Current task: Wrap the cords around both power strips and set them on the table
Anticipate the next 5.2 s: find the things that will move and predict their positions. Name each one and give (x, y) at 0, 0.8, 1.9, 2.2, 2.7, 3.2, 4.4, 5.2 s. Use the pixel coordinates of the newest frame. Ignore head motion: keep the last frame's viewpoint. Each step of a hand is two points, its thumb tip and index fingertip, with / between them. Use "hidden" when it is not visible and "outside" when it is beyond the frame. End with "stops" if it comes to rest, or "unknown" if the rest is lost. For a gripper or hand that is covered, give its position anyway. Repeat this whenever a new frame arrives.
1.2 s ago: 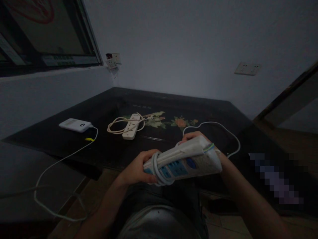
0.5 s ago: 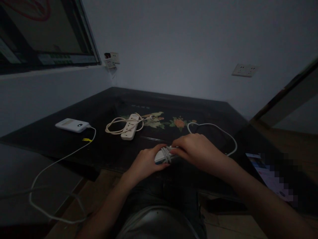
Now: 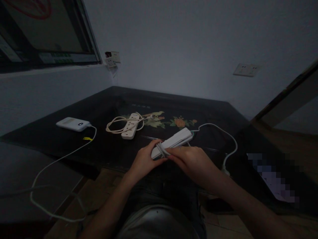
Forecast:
white power strip with blue sockets and cord: (172, 143) (169, 141) (168, 141) (165, 140) (166, 142) (167, 143) (187, 181) (179, 159)
left hand: (166, 158)/(164, 142) (166, 154)/(161, 143) (164, 151)/(160, 145) (160, 149)/(156, 143) (160, 151)/(163, 149) (161, 151)/(165, 151) (162, 190)/(171, 170) (172, 173)/(174, 153)
right hand: (171, 156)/(165, 155) (175, 153)/(171, 153) (173, 158)/(169, 157) (174, 160)/(172, 165) (175, 157)/(174, 166) (173, 164)/(172, 170) (174, 169)/(181, 166) (176, 153)/(178, 153)

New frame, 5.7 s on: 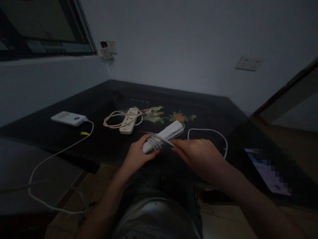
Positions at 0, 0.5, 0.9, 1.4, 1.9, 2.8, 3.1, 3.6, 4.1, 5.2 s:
white power strip with blue sockets and cord: (163, 137) (159, 133) (163, 135) (160, 135) (162, 137) (175, 169) (176, 186) (169, 148) (168, 136) (166, 138)
left hand: (158, 150)/(155, 137) (154, 146)/(154, 137) (156, 147)/(158, 140) (153, 146)/(159, 144) (155, 148)/(159, 143) (151, 175)/(166, 161) (156, 192)/(169, 173) (166, 159)/(167, 140) (165, 152)/(161, 138) (162, 149)/(162, 142)
right hand: (175, 149)/(171, 146) (168, 151)/(167, 157) (169, 153)/(168, 159) (171, 152)/(176, 161) (175, 157)/(179, 168) unknown

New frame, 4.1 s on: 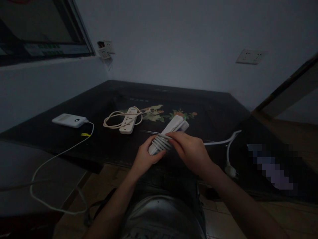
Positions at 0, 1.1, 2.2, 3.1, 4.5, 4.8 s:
white power strip with blue sockets and cord: (168, 135) (166, 137) (164, 139) (189, 163) (165, 138) (162, 140)
left hand: (165, 151)/(161, 137) (162, 148)/(162, 141) (147, 156)/(165, 152) (177, 177)/(183, 156) (164, 150)/(160, 138) (158, 150)/(162, 144)
right hand: (171, 141)/(166, 137) (177, 144)/(179, 149) (191, 144)/(195, 148) (183, 141)/(185, 142) (178, 145)/(173, 146) (178, 144)/(180, 151)

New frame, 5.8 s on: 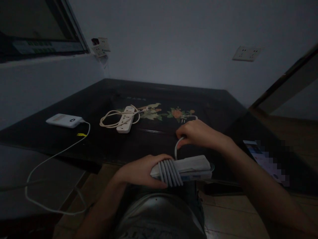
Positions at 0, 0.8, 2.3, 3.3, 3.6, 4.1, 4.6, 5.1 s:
white power strip with blue sockets and cord: (181, 171) (172, 147) (165, 151) (180, 166) (177, 163) (176, 163) (177, 163) (180, 153)
left hand: (166, 189)/(175, 162) (172, 164)/(169, 141) (151, 163)/(163, 149) (179, 181)/(179, 150) (178, 174)/(176, 150) (176, 169)/(175, 150) (175, 167)/(172, 143) (177, 158)/(166, 139)
right hand: (177, 146)/(182, 141) (180, 149)/(175, 147) (190, 148)/(187, 149) (173, 148)/(168, 150) (175, 150)/(167, 152) (172, 153)/(166, 153) (178, 151)/(167, 150) (196, 163)/(203, 148)

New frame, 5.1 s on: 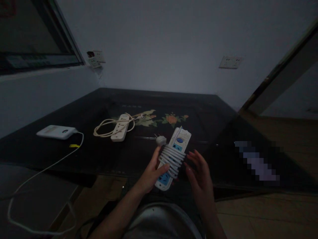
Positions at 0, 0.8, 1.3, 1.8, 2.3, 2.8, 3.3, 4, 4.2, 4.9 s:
white power strip with blue sockets and cord: (173, 159) (204, 139) (204, 135) stops
left hand: (169, 164)/(160, 145) (201, 142)/(196, 132) (194, 127)/(193, 129) (196, 128)/(195, 129) (191, 129)/(189, 127) (187, 130)/(189, 121) (191, 132)/(193, 127) (192, 123)/(189, 122) (192, 123)/(189, 121) (194, 132)/(193, 132)
right hand: (189, 167)/(194, 152) (207, 137)/(210, 128) (205, 130)/(205, 126) (206, 131)/(208, 129) (208, 131)/(209, 126) (206, 132)/(208, 126) (203, 134)/(207, 126) stops

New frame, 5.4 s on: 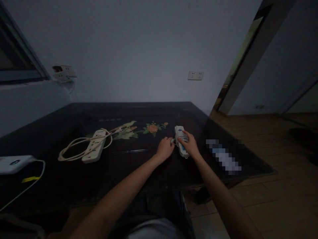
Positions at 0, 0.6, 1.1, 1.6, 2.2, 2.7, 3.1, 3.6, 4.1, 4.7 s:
left hand: (173, 143)/(174, 141) (173, 145)/(172, 137) (172, 145)/(173, 138) (170, 144)/(172, 140) (168, 132)/(168, 128) (174, 130)/(172, 127) (170, 135)/(173, 127) (171, 137)/(173, 128) (173, 139)/(177, 133) (169, 132)/(170, 125)
right hand: (179, 138)/(182, 131) (181, 136)/(183, 130) (179, 140)/(183, 132) (179, 142)/(182, 131) (180, 142)/(182, 132) (180, 142)/(183, 132) (180, 141)/(185, 131) (178, 149)/(183, 135) (185, 150)/(185, 137) (186, 144)/(187, 138)

